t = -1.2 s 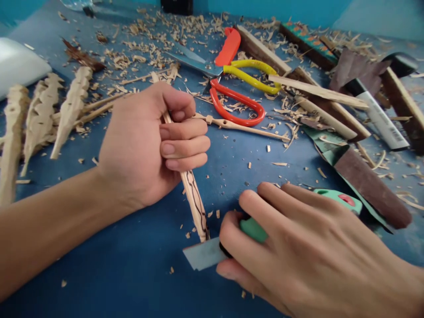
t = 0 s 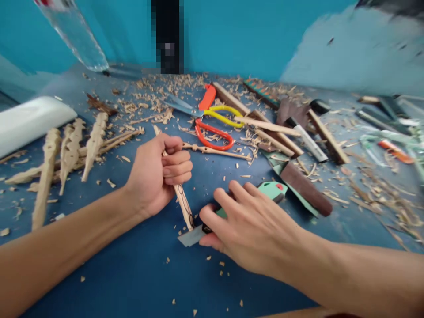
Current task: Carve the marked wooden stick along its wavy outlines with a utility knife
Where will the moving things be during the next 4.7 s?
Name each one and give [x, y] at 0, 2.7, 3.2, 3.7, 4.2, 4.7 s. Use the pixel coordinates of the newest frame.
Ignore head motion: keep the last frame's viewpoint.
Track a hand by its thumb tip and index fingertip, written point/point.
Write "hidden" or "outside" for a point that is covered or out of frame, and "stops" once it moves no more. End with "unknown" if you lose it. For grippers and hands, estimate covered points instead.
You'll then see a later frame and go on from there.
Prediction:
flat wooden stick with black wavy markings: [178, 185] hidden hidden [157, 142] [175, 192] [183, 188]
green and black utility knife: [235, 208] hidden hidden hidden [233, 216] [239, 217]
right hand: [201, 240]/[215, 222] [159, 35]/[160, 41] [162, 32]/[165, 39] [182, 22]/[186, 32] [236, 224]/[214, 211] [225, 231]/[230, 215]

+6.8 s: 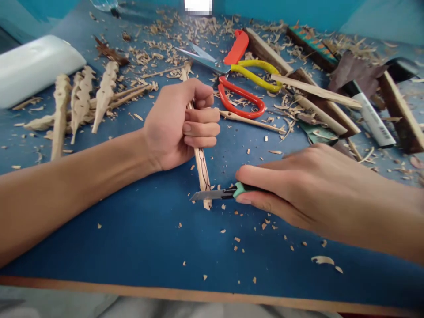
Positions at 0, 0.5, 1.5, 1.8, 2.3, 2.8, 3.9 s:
green and black utility knife: [258, 185] [267, 198] hidden hidden hidden hidden hidden
left hand: [213, 98]/[191, 99] [200, 95]/[185, 99] unknown
right hand: [242, 198]/[257, 191] [263, 199]/[243, 190] unknown

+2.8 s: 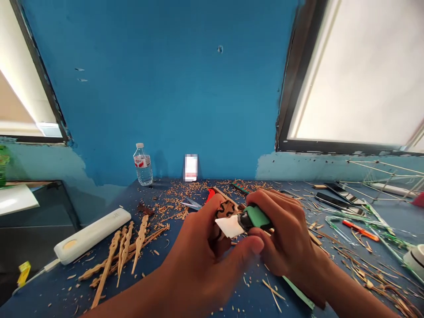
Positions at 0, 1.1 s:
left hand: [265, 255]/[233, 238] [249, 228]/[235, 243]

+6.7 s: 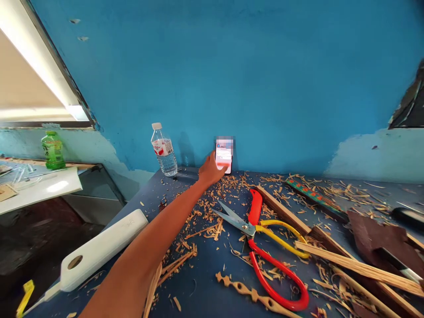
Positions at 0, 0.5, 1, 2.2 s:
left hand: [223, 163]/[218, 157] [228, 151]/[220, 148] [269, 160]/[258, 156] unknown

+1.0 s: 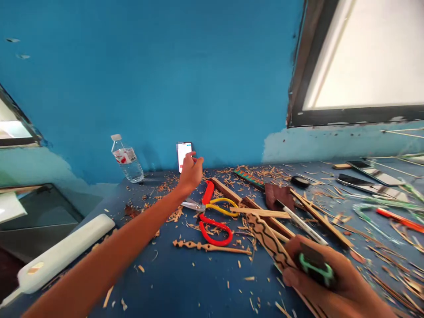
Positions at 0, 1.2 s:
left hand: [208, 158]/[203, 156] outside

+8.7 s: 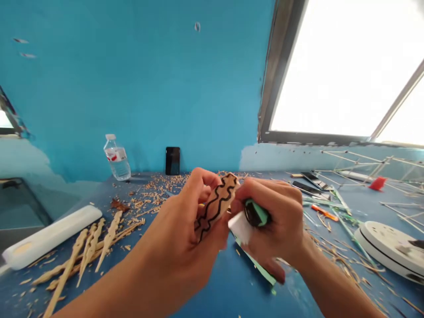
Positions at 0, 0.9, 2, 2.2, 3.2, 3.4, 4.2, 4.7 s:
flat wooden stick with black wavy markings: hidden [210, 203] [211, 198] [200, 195] [207, 198] [206, 198] [209, 201] [211, 186]
green and black utility knife: [256, 215] [236, 210] [231, 200] [246, 198] [223, 206] [221, 207] [228, 213] [223, 195]
right hand: [234, 213]/[244, 217] [224, 205]/[248, 217] [230, 199]/[241, 207] [222, 207]/[235, 207] [204, 210]/[206, 220] [211, 219]/[214, 228] [209, 205]/[230, 219] [218, 196]/[230, 202]

